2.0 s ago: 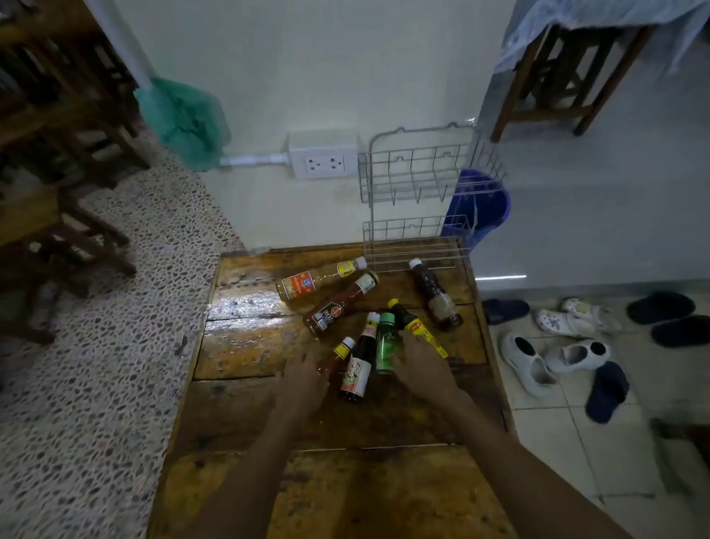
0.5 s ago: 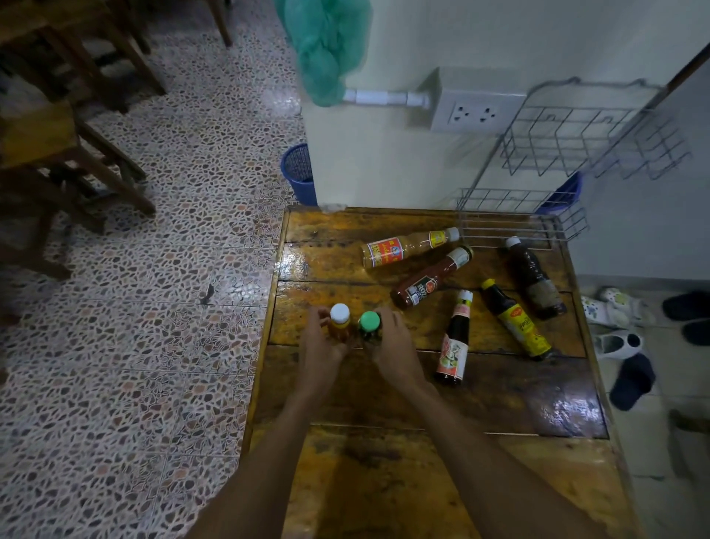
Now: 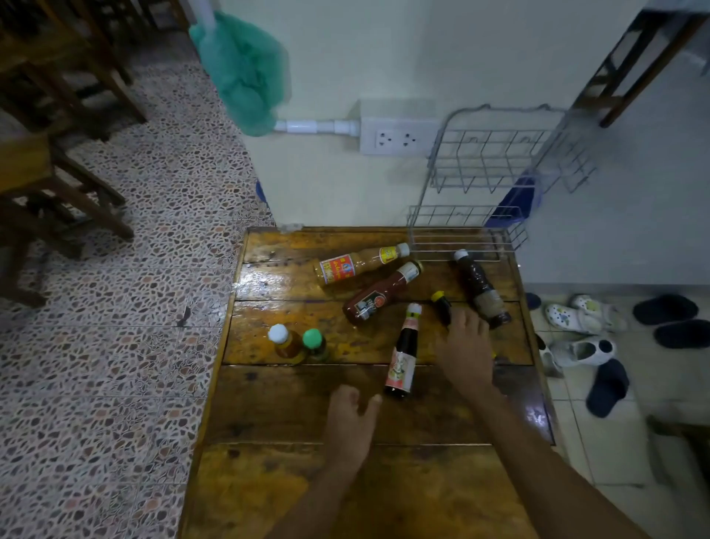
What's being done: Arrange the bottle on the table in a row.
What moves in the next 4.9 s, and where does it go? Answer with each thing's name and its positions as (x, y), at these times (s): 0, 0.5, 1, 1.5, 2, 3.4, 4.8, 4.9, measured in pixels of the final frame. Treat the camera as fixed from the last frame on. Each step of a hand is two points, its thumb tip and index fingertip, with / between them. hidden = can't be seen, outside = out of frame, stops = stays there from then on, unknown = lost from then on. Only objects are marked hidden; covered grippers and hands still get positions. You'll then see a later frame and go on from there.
red sauce bottle with gold cap: (379, 295) (379, 295) (379, 295) (379, 295) (379, 295) (407, 342) (265, 465) (268, 463)
dark sauce bottle with white cap: (481, 290) (481, 290) (481, 290) (481, 290) (481, 290) (442, 358) (302, 403) (302, 403)
dark bottle with pink-and-white label and cap: (404, 353) (398, 361) (282, 405) (278, 377) stops
dark bottle with yellow cap and label: (450, 319) (443, 347) (325, 372) (311, 369) stops
left hand: (376, 394)/(363, 396) (405, 386)/(389, 357) (304, 410)/(277, 398) (298, 383)/(275, 366) (309, 417)/(289, 401) (421, 361)/(394, 341) (293, 468)/(259, 437) (296, 475)/(266, 453)
right hand: (440, 336)/(453, 316) (432, 357)/(442, 345) (329, 396)/(327, 362) (321, 393)/(314, 358) (344, 387)/(346, 354) (430, 367)/(440, 347) (321, 428)/(335, 396) (341, 414)/(353, 385)

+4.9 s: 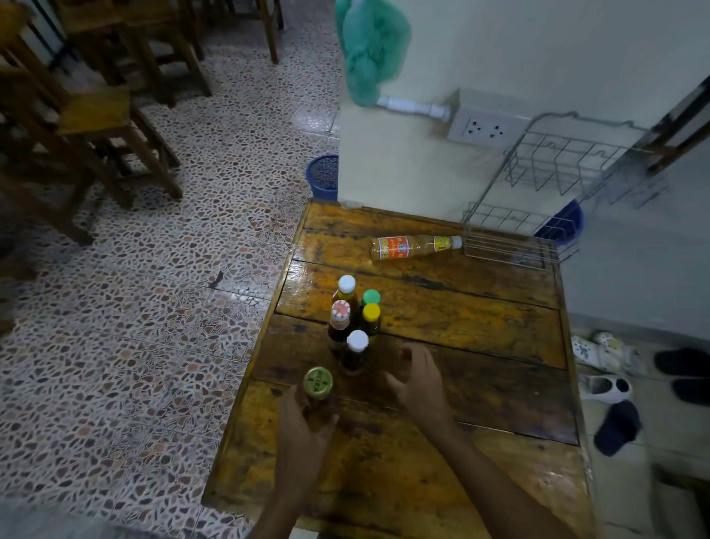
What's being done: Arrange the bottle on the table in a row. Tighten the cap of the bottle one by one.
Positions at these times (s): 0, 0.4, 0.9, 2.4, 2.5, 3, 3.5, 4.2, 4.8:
tall orange sauce bottle with white cap: (412, 246) (412, 246) (412, 260) (398, 413) (405, 421) (480, 435) (540, 455) (561, 433) (589, 415)
left hand: (337, 420)/(311, 394) (414, 405)/(395, 390) (430, 374)/(407, 358) (415, 433)/(403, 395) (423, 431)/(414, 395) (484, 464)/(480, 419) (533, 483)/(522, 438) (550, 456)/(548, 418) (588, 449)/(571, 395)
right hand: (386, 373)/(400, 349) (413, 277)/(422, 249) (420, 274)/(410, 244) (429, 396)/(415, 392) (422, 415)/(414, 399) (541, 401)/(559, 407) (612, 432)/(613, 443) (616, 402)/(614, 404) (686, 374)/(656, 389)

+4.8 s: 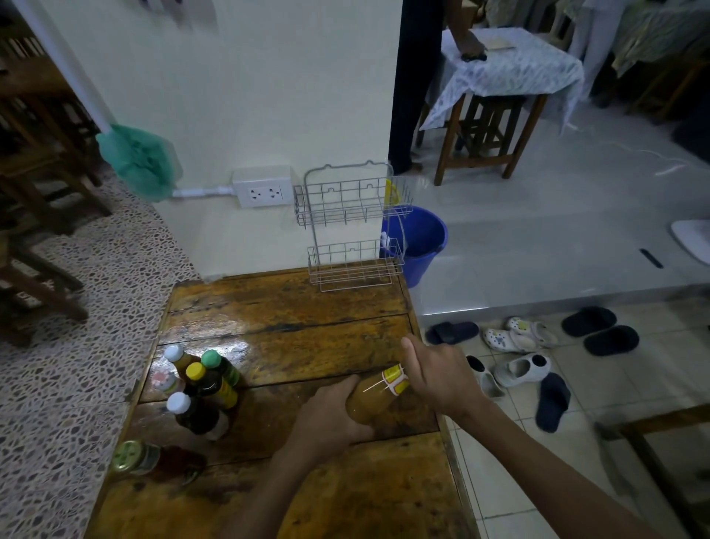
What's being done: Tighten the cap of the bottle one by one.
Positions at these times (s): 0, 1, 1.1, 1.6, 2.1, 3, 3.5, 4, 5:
tall orange sauce bottle with white cap: (371, 398) (377, 338) (386, 319) (388, 306) (391, 306) (390, 318) stops
red sauce bottle with gold cap: (166, 462) (166, 462) (166, 462) (166, 462) (166, 462) (166, 462) (166, 462) (179, 486) (382, 405)
left hand: (378, 428)/(370, 386) (398, 355)/(392, 331) (401, 338)/(397, 315) (391, 324)/(393, 291) (391, 319)/(391, 291) (337, 384)/(324, 365) (190, 504)/(170, 504) (182, 487)/(172, 478) (397, 431)/(384, 407)
right hand: (408, 337)/(410, 356) (370, 321)/(378, 299) (371, 310)/(386, 286) (390, 307)/(389, 286) (392, 305)/(394, 282) (358, 365)/(374, 345) (114, 469)/(116, 429) (117, 473)/(144, 442) (405, 353)/(415, 366)

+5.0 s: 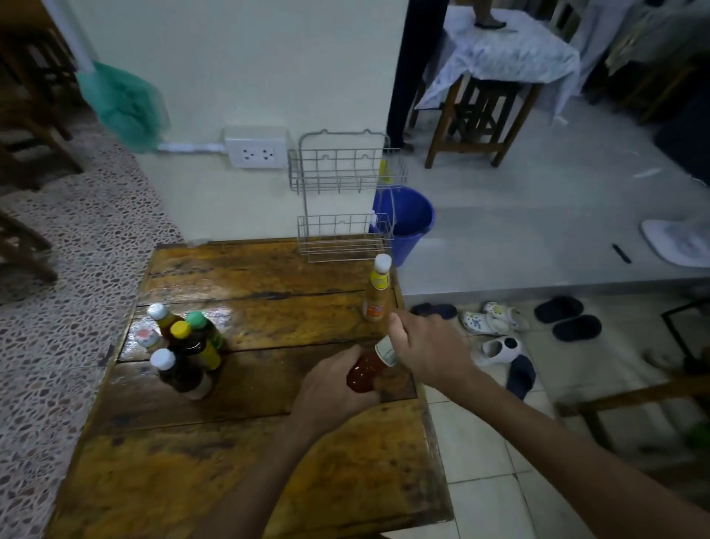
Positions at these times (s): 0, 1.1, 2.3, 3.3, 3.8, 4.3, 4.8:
red sauce bottle with gold cap: (366, 370) (366, 377) (375, 395) (382, 323) stops
left hand: (381, 392)/(370, 369) (373, 391)/(362, 362) (380, 402)/(371, 368) (395, 331)/(382, 309) (395, 332)/(380, 307) (298, 362)/(277, 353) (196, 390)/(184, 386)
right hand: (394, 318)/(402, 331) (393, 346)/(396, 330) (400, 367)/(400, 334) (375, 307)/(392, 286) (376, 310)/(391, 287) (308, 330)/(320, 303) (150, 374)/(143, 343)

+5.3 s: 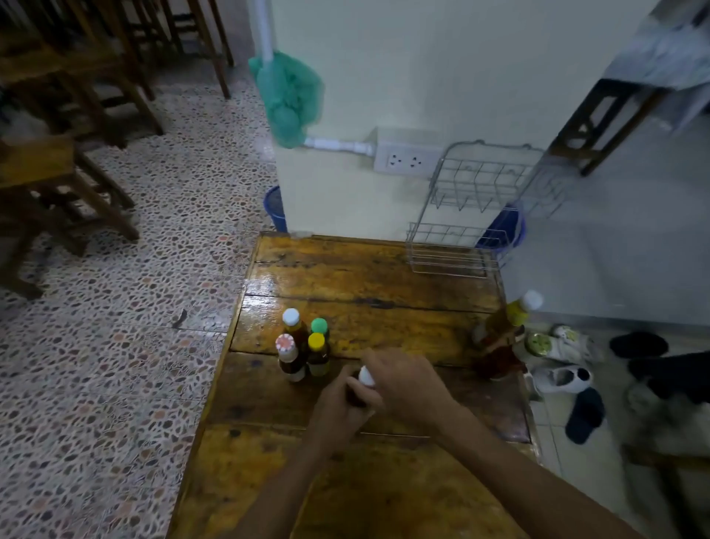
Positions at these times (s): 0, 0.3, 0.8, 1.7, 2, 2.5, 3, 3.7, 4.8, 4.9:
dark sauce bottle with white cap: (358, 390) (427, 397) (473, 427) (490, 449) (491, 454) (524, 413) (516, 394) stops
dark bottle with pink-and-white label and cap: (291, 359) (291, 359) (291, 359) (291, 359) (291, 359) (291, 359) (291, 359) (291, 359) (276, 382) (279, 386)
left hand: (375, 400)/(369, 391) (438, 422)/(433, 385) (475, 450)/(470, 417) (485, 476)/(493, 449) (484, 472)/(486, 445) (538, 430)/(524, 399) (523, 404)/(515, 385) (412, 396)/(388, 380) (295, 383)/(288, 376) (302, 390)/(291, 382)
right hand: (351, 379)/(371, 373) (454, 366)/(473, 386) (503, 408)/(517, 414) (528, 434)/(538, 451) (530, 459)/(531, 447) (537, 408)/(556, 404) (531, 391)/(543, 381) (454, 376)/(463, 358) (266, 370)/(281, 359) (276, 374)/(298, 363)

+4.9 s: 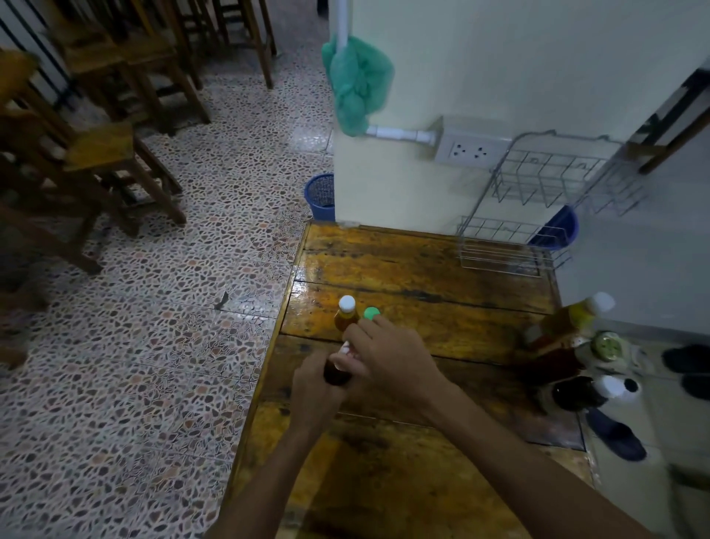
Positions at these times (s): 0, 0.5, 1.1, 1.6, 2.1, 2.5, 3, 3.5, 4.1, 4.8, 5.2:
dark bottle with pink-and-white label and cap: (337, 370) (424, 422) (482, 460) (503, 471) (508, 469) (513, 464) (502, 450) (552, 454) (632, 454) (621, 448) (607, 447)
left hand: (358, 375)/(346, 367) (431, 432)/(416, 429) (485, 469)/(462, 459) (497, 471)/(482, 465) (500, 463)/(479, 454) (514, 462)/(483, 451) (508, 458)/(472, 438) (534, 452)/(515, 433) (596, 452)/(577, 425) (566, 456)/(556, 420) (428, 404)/(406, 382)
right hand: (340, 357)/(360, 349) (467, 389)/(468, 388) (524, 425)/(536, 434) (551, 443)/(567, 464) (557, 441)/(554, 449) (550, 437)/(565, 447) (539, 442)/(541, 430) (564, 434)/(576, 449) (617, 445)/(633, 442) (605, 457)/(632, 461) (460, 418)/(485, 419)

